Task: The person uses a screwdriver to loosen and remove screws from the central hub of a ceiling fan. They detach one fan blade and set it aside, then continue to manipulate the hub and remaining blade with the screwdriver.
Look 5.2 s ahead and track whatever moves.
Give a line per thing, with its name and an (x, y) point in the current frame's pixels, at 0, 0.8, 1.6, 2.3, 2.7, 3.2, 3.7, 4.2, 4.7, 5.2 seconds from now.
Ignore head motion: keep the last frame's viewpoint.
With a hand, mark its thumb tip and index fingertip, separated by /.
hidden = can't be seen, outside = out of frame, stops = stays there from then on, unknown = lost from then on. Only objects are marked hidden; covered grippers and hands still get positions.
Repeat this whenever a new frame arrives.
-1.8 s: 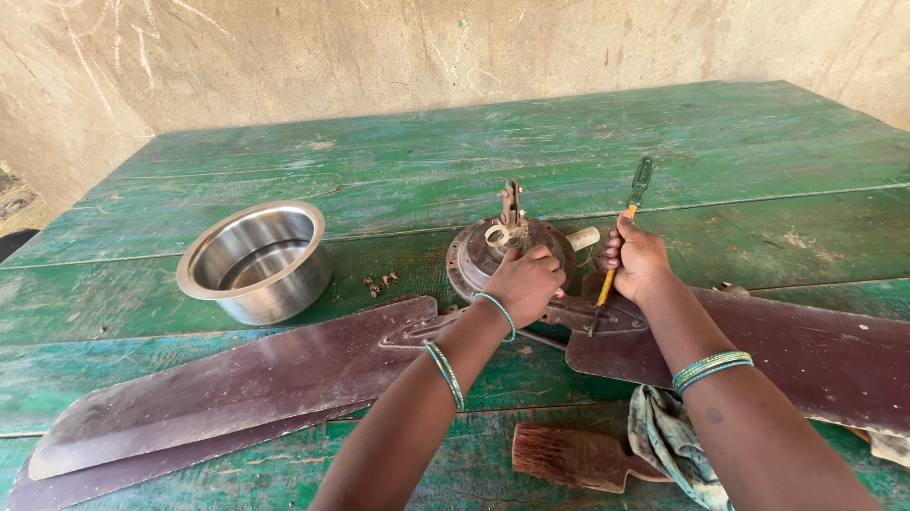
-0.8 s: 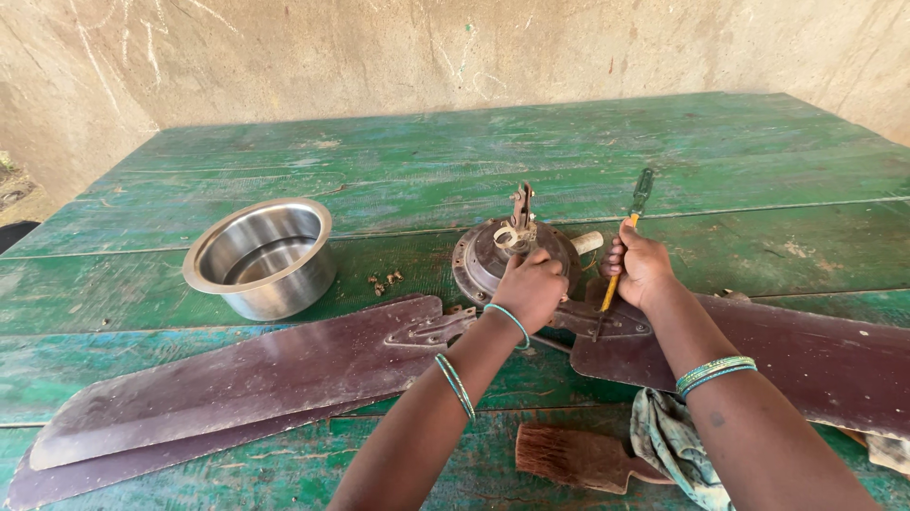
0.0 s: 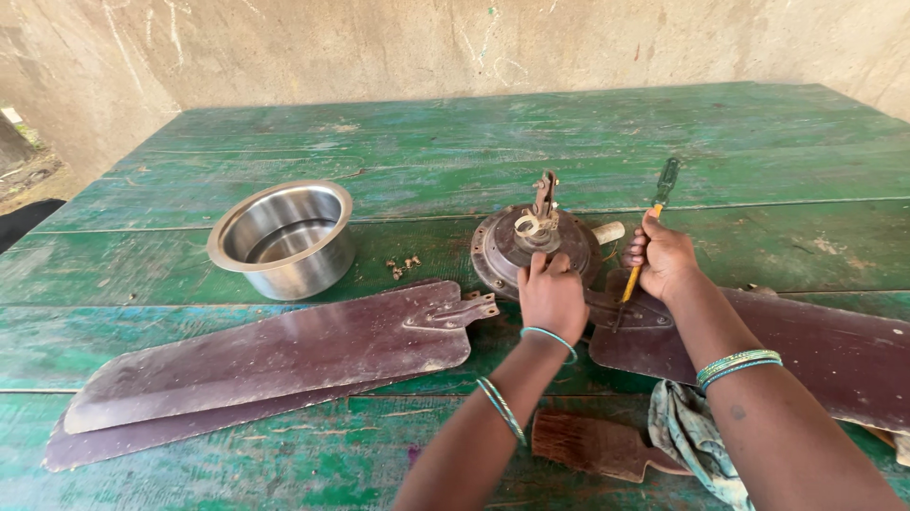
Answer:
green and yellow screwdriver: (647, 234) (648, 232) (647, 234) (648, 232) (650, 232) (647, 234) (647, 230) (648, 230) (648, 232) (674, 225)
maroon fan blade: (803, 355) (803, 355) (803, 355) (803, 355) (803, 355) (803, 355) (803, 355) (803, 355) (803, 355) (824, 362)
left hand: (576, 301)/(575, 294) (579, 288)/(568, 280) (577, 295)/(567, 280) (576, 277)/(565, 268) (552, 249)/(559, 246) (553, 298)/(560, 296) (428, 251)/(421, 249) (406, 264)/(402, 258) (472, 243)/(482, 240) (635, 373)/(637, 258)
right hand: (650, 210)/(644, 232) (649, 211)/(644, 232) (649, 210)/(644, 233) (648, 209)/(644, 232) (648, 208)/(644, 231) (646, 209)/(642, 233) (646, 207)/(644, 231) (648, 207)/(645, 231) (649, 209)/(644, 231) (677, 201)/(669, 223)

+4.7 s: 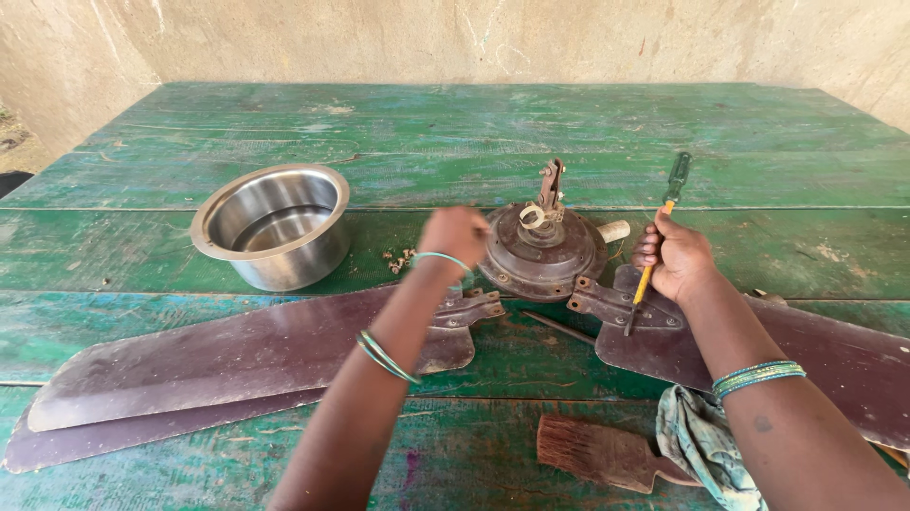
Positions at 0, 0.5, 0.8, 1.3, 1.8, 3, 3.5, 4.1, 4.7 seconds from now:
green and yellow screwdriver: (660, 231) (687, 225) (744, 215) (780, 219) (813, 131) (594, 210) (576, 229) (515, 264) (528, 264)
maroon fan blade: (816, 363) (834, 370) (854, 371) (838, 381) (829, 281) (406, 41) (279, 125) (252, 329) (274, 338)
left hand: (479, 236)/(489, 233) (649, 377)/(654, 258) (692, 349)/(671, 283) (695, 292)/(661, 287) (675, 223)/(645, 228) (418, 173)/(430, 179) (460, 159)/(422, 93) (426, 247)/(407, 250) (423, 262)/(414, 266)
right hand: (662, 208)/(656, 230) (691, 200)/(683, 222) (743, 192)/(736, 216) (779, 187)/(773, 210) (815, 82)/(807, 126) (559, 203)/(552, 199) (544, 231)/(544, 228) (487, 274)/(483, 276) (496, 256)/(491, 265)

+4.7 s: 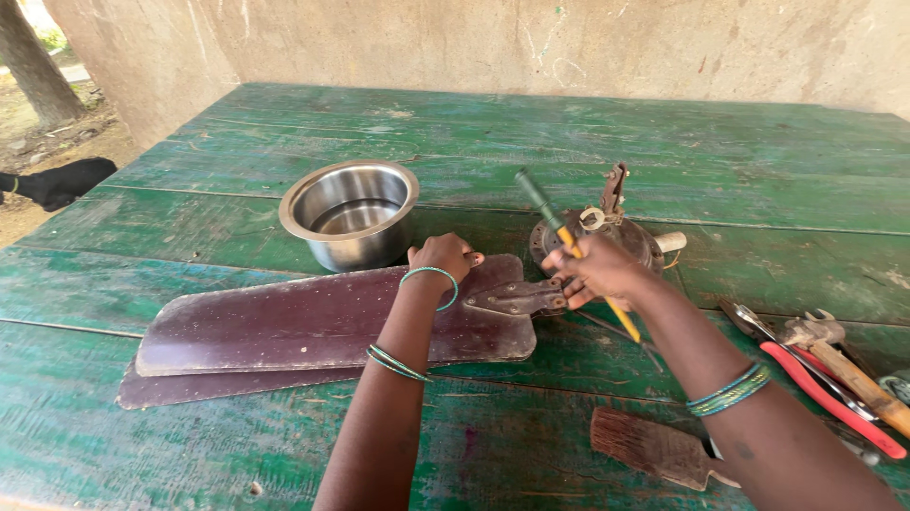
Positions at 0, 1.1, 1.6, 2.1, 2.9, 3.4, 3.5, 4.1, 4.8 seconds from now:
green and yellow screwdriver: (586, 265) (792, 171) (814, 136) (812, 129) (763, 145) (759, 152) (760, 154) (744, 154) (755, 147)
left hand: (482, 259)/(472, 262) (601, 246)/(566, 207) (619, 218)/(589, 201) (617, 217)/(597, 205) (622, 219)/(601, 208) (623, 220)/(604, 210) (625, 220)/(603, 208) (627, 224)/(604, 205) (678, 193)/(681, 157)
right hand: (555, 256)/(549, 265) (765, 164)/(744, 167) (782, 132)/(756, 139) (761, 142)/(755, 147) (723, 158)/(723, 162) (718, 175)/(732, 163) (719, 176)/(732, 163) (706, 179)/(711, 167) (708, 183)/(718, 184)

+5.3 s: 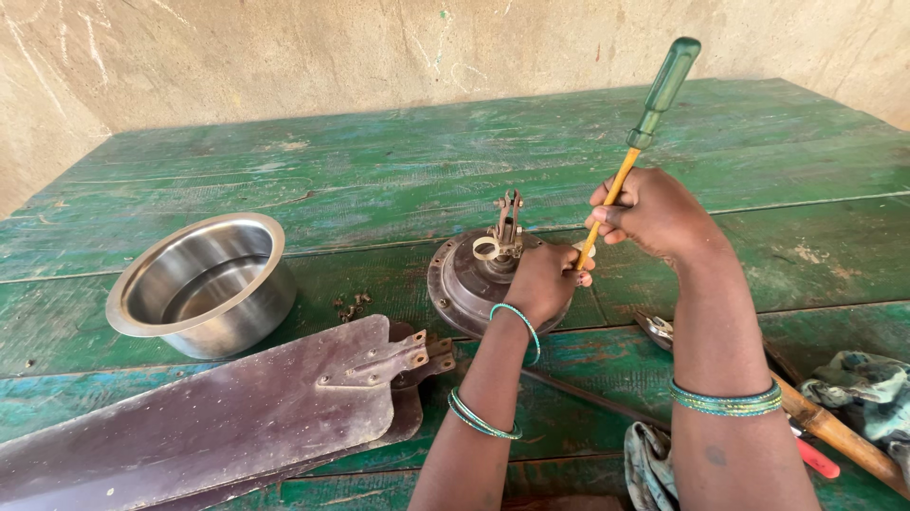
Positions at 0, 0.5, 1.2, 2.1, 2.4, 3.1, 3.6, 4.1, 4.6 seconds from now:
green and yellow screwdriver: (630, 162) (619, 161) (610, 169) (624, 169) (621, 162) (616, 165) (614, 161) stops
left hand: (575, 271)/(586, 265) (587, 275)/(592, 259) (590, 274)/(575, 263) (589, 281)/(573, 269) (591, 279)/(570, 267) (586, 275)/(571, 265) (595, 278)/(564, 265) (588, 269)/(574, 261) (582, 271)/(569, 265)
right hand: (595, 211)/(596, 202) (583, 214)/(596, 199) (571, 220)/(598, 206) (582, 227)/(589, 214) (575, 216)/(600, 198) (586, 220)/(583, 196) (571, 224)/(587, 206) (589, 219)/(592, 193) (581, 220)/(589, 202)

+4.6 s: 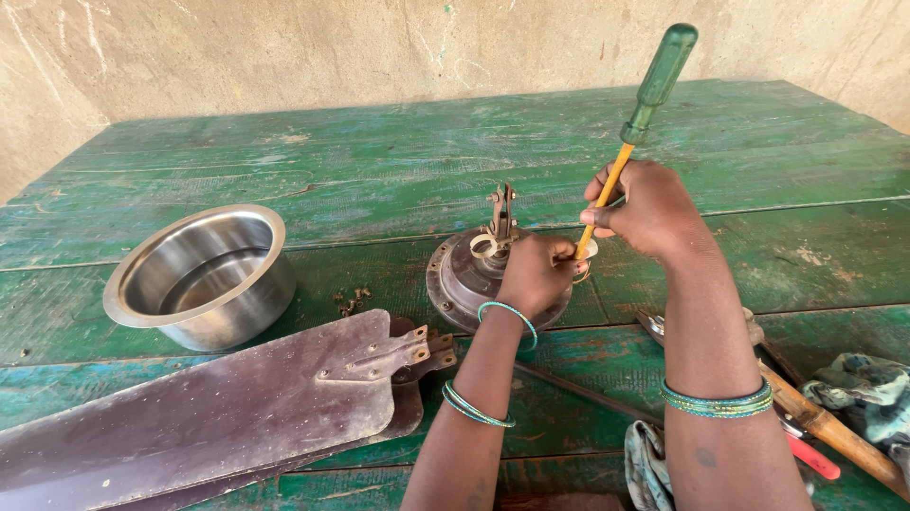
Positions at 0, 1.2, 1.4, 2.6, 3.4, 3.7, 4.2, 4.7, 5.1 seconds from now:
green and yellow screwdriver: (626, 152) (624, 149) (627, 148) (618, 149) (697, 124) (694, 124) (694, 125) (693, 127) (682, 128)
left hand: (585, 267)/(572, 262) (593, 271)/(573, 259) (600, 272)/(573, 260) (596, 276)/(574, 263) (577, 292)/(562, 268) (575, 291)/(562, 273) (576, 296)/(560, 280) (596, 268)/(575, 265) (591, 230)/(575, 224)
right hand: (586, 216)/(595, 198) (582, 215)/(602, 189) (584, 212)/(601, 187) (588, 234)/(588, 220) (627, 197)/(632, 190) (627, 199)/(639, 188) (629, 200)/(640, 189) (629, 201)/(641, 191) (622, 205)/(636, 196)

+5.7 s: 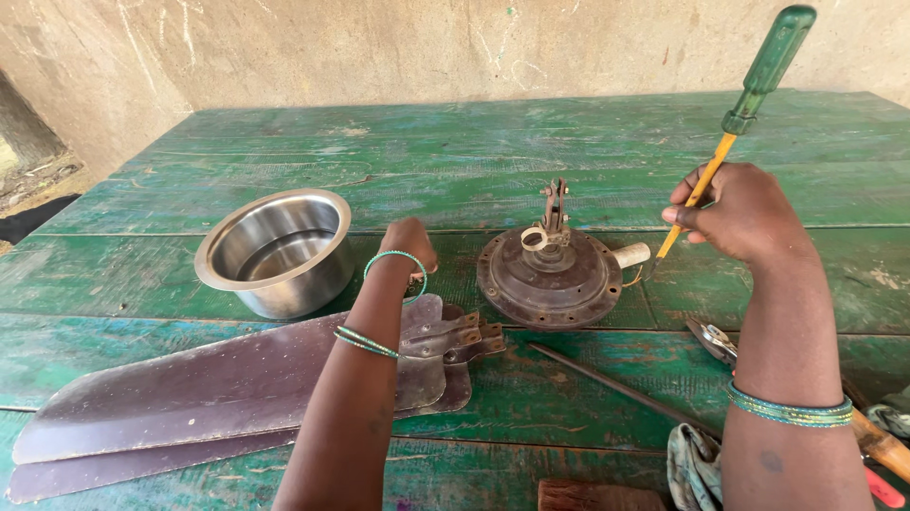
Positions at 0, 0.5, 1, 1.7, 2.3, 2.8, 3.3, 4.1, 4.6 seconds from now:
green and yellow screwdriver: (728, 139) (723, 142) (724, 144) (756, 135) (759, 132) (739, 138) (707, 143) (687, 154) (660, 164)
left hand: (426, 266)/(418, 257) (396, 256)/(394, 255) (396, 253)/(392, 254) (580, 284)/(514, 245) (556, 289)/(516, 259) (550, 304)/(524, 263) (549, 293)/(517, 258) (592, 299)/(518, 199) (592, 300)/(522, 201)
right hand: (668, 216)/(681, 207) (663, 219)/(681, 210) (664, 219)/(680, 211) (682, 208)/(696, 201) (682, 206)/(694, 201) (667, 216)/(681, 207) (644, 224)/(659, 214) (632, 228)/(645, 219) (615, 239)/(626, 232)

